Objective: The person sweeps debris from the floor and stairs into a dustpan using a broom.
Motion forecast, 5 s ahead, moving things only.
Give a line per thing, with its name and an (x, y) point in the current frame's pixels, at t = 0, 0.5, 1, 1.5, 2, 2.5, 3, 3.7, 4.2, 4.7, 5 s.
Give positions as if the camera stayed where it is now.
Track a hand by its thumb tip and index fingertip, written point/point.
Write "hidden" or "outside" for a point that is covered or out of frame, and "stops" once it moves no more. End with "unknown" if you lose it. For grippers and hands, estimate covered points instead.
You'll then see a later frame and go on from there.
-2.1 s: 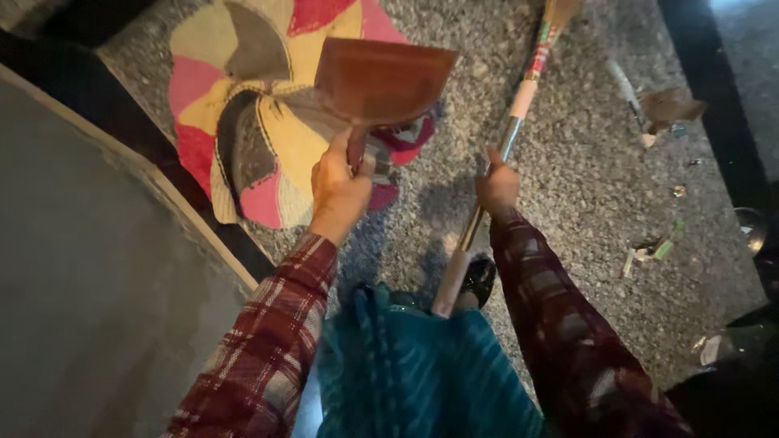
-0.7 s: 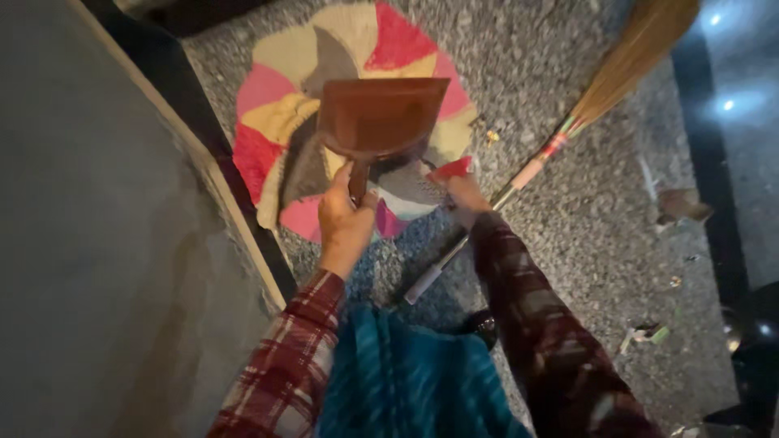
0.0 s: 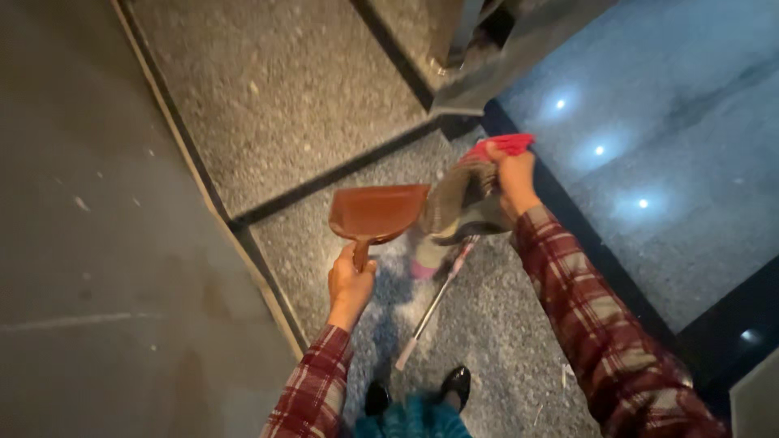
brown plastic dustpan: (376, 214) (404, 153) (393, 117) (420, 100) (407, 72) (338, 12) outside (422, 34) (472, 118) (459, 207) (439, 226)
multicolored round cloth mat: (465, 201) (538, 164) (475, 179) (522, 175) (484, 120) (407, 65) (369, 101) stops
left hand: (373, 262)/(364, 244) (393, 205)/(382, 181) (389, 152)/(375, 131) (406, 137)/(395, 120) (401, 104)/(387, 91) (337, 41)/(325, 32) (313, 22)/(304, 9) (410, 73)/(398, 54) (459, 154)/(450, 132) (444, 243)/(441, 219) (427, 264)/(421, 244)
right hand: (492, 143)/(491, 146) (611, 90)/(608, 88) (576, 82)/(589, 92) (577, 66)/(582, 78) (534, 12)/(535, 25) outside outside (487, 34)/(488, 40) (533, 126)/(536, 96) (530, 219)/(538, 185) (524, 259)/(527, 227)

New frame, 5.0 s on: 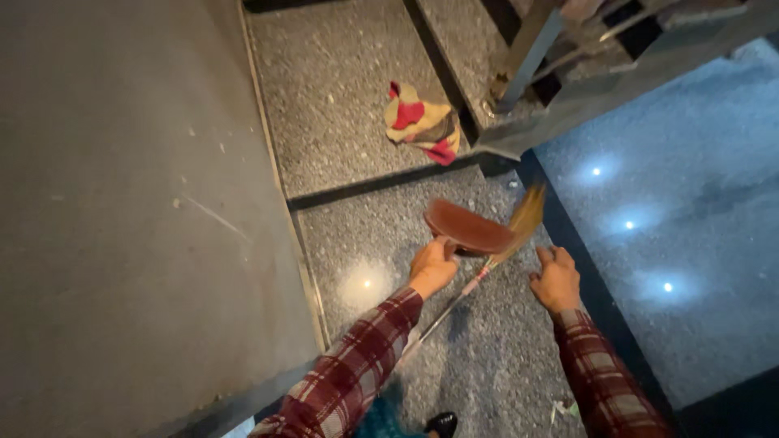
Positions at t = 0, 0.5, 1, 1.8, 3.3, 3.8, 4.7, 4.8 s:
brown plastic dustpan: (467, 229) (437, 238) (421, 262) (412, 277) (416, 281) (441, 281) (525, 310) (521, 298)
grass broom with metal handle: (481, 275) (481, 275) (481, 275) (503, 286) (425, 314) (498, 280) (563, 331) (547, 298)
left hand: (452, 257)/(450, 240) (429, 272)/(423, 254) (411, 297)/(406, 279) (402, 308)/(396, 292) (406, 320)/(397, 301) (428, 317)/(420, 298) (502, 338)/(498, 317) (499, 324)/(495, 304)
right hand: (531, 273)/(539, 247) (484, 285)/(484, 261) (451, 317)/(454, 304) (467, 324)/(484, 316) (466, 347)/(448, 337) (514, 347)/(505, 325) (580, 423)/(571, 394) (558, 388)/(552, 361)

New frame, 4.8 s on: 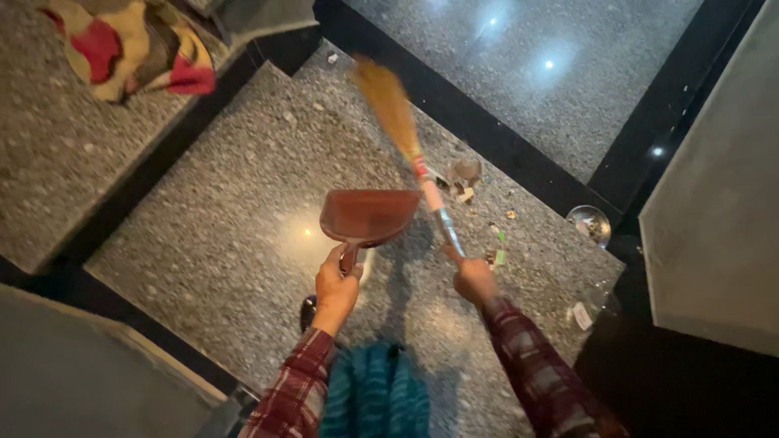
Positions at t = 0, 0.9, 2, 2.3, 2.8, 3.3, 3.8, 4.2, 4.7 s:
brown plastic dustpan: (368, 218) (339, 145) (503, 149) (517, 169) (496, 267) (451, 337) (446, 275) (461, 221) (446, 203)
grass broom with metal handle: (422, 174) (389, 174) (533, 161) (546, 202) (515, 327) outside (442, 409) (475, 289) (406, 342)
clear plastic packet with white label: (582, 315) (582, 315) (582, 315) (582, 315) (582, 315) (582, 315) (582, 315) (587, 287) (596, 227)
left hand: (359, 266)/(344, 244) (317, 191)/(313, 166) (459, 162)/(468, 145) (470, 169)/(487, 158) (451, 248)/(477, 243) (410, 308)/(433, 309) (404, 251)/(428, 253) (417, 203)/(438, 203) (407, 184)/(426, 182)
right hand: (463, 274)/(446, 249) (427, 237)/(406, 214) (470, 250)/(501, 230) (453, 265)/(492, 260) (396, 335)/(436, 354) (339, 396)/(356, 425) (387, 372)/(395, 380) (391, 293)/(417, 305) (336, 315)/(353, 326)

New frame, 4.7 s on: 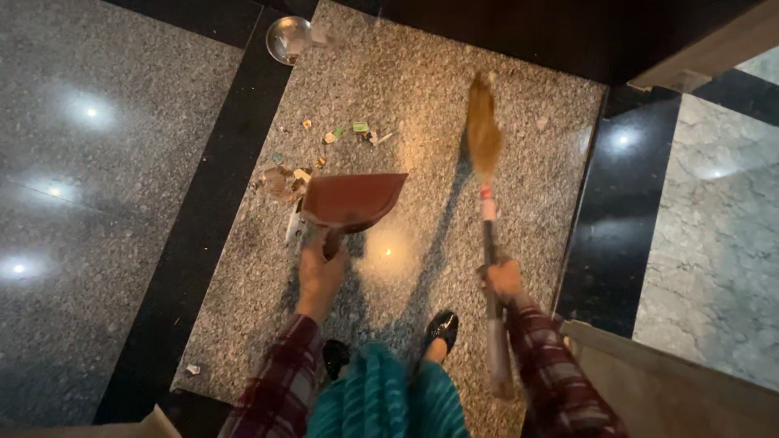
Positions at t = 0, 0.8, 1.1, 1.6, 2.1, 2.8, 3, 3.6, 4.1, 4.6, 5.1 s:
brown plastic dustpan: (351, 202) (398, 227) (409, 235) (419, 243) (427, 244) (362, 233) (344, 226) (302, 192) (294, 155) (237, 190) (173, 233)
grass broom with metal handle: (487, 200) (521, 216) (456, 261) (494, 217) (431, 270) (438, 230) (403, 215) (411, 182) (384, 107) (308, 156) (282, 222)
clear plastic packet with white label: (312, 36) (268, 19) stops
left hand: (343, 249)/(334, 228) (387, 274)/(377, 251) (398, 281)/(392, 260) (407, 293)/(400, 269) (418, 289)/(411, 270) (357, 283)/(343, 262) (338, 277)/(330, 253) (299, 248)/(289, 229) (300, 207)/(288, 190) (255, 236)/(234, 225) (191, 286)/(170, 272)
right hand: (477, 271)/(480, 251) (506, 303)/(515, 278) (465, 342)/(466, 321) (504, 322)/(505, 294) (457, 340)/(456, 313) (457, 307)/(457, 278) (444, 300)/(439, 264) (431, 253)/(432, 225) (414, 187)/(410, 158) (345, 217)/(338, 198) (292, 273)/(298, 273)

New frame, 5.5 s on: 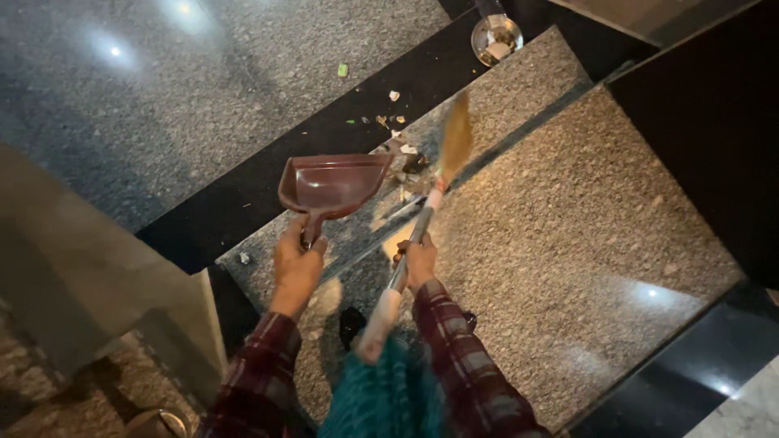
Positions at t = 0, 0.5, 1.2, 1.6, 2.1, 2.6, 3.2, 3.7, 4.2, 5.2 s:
brown plastic dustpan: (332, 184) (294, 193) (286, 198) (295, 188) (337, 158) (394, 115) (464, 69) (472, 54) (471, 24) (474, 7)
grass broom with metal handle: (438, 190) (386, 181) (363, 179) (424, 206) (470, 138) (456, 134) (504, 125) (587, 89) (517, 64) (547, 110)
printed snack wrapper: (410, 189) (346, 197) stops
left hand: (324, 239)/(312, 213) (292, 250)/(281, 226) (284, 252)/(271, 229) (295, 243)/(282, 221) (328, 213)/(316, 189) (390, 164)/(377, 143) (457, 115)/(442, 96) (464, 100)/(450, 83) (459, 66)/(445, 49) (463, 50)/(451, 31)
right hand: (402, 245)/(409, 238) (367, 242)/(372, 233) (358, 241)/(361, 231) (404, 235)/(409, 233) (449, 206)/(453, 196) (453, 188)/(457, 185) (500, 158)/(500, 158) (556, 138)/(558, 136) (517, 127)/(522, 113) (526, 139)/(524, 140)

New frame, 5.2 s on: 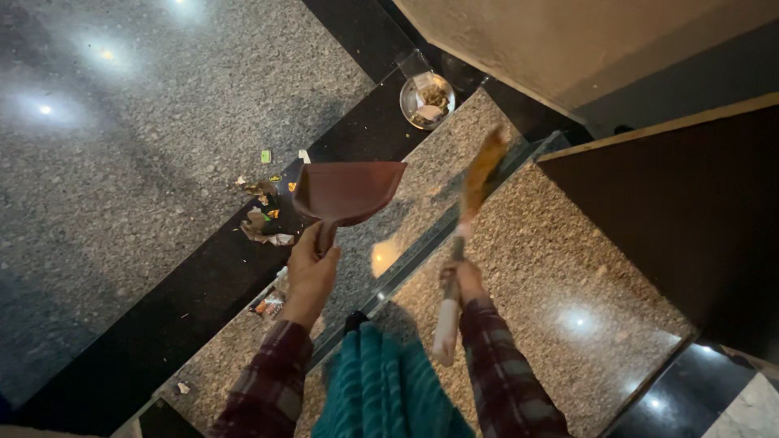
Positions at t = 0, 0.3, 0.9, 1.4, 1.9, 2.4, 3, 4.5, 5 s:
brown plastic dustpan: (346, 192) (361, 188) (397, 169) (391, 139) (327, 113) (227, 141) (209, 196) (285, 322) (289, 316)
grass broom with metal handle: (465, 226) (433, 206) (454, 202) (415, 82) (316, 40) (205, 79) (173, 154) (275, 298) (249, 299)
left hand: (338, 246)/(325, 220) (355, 241)/(339, 216) (402, 221)/(381, 201) (406, 198)/(379, 180) (354, 164)/(326, 156) (270, 172)/(246, 175) (261, 202)/(242, 218) (333, 301)/(323, 320) (335, 297)/(324, 315)
right hand: (446, 261)/(446, 260) (430, 263)/(432, 254) (462, 246)/(456, 242) (467, 171)/(455, 158) (422, 103)/(388, 72) (322, 85)/(288, 77) (275, 102)/(242, 112) (303, 233)/(296, 253) (318, 211)/(301, 237)

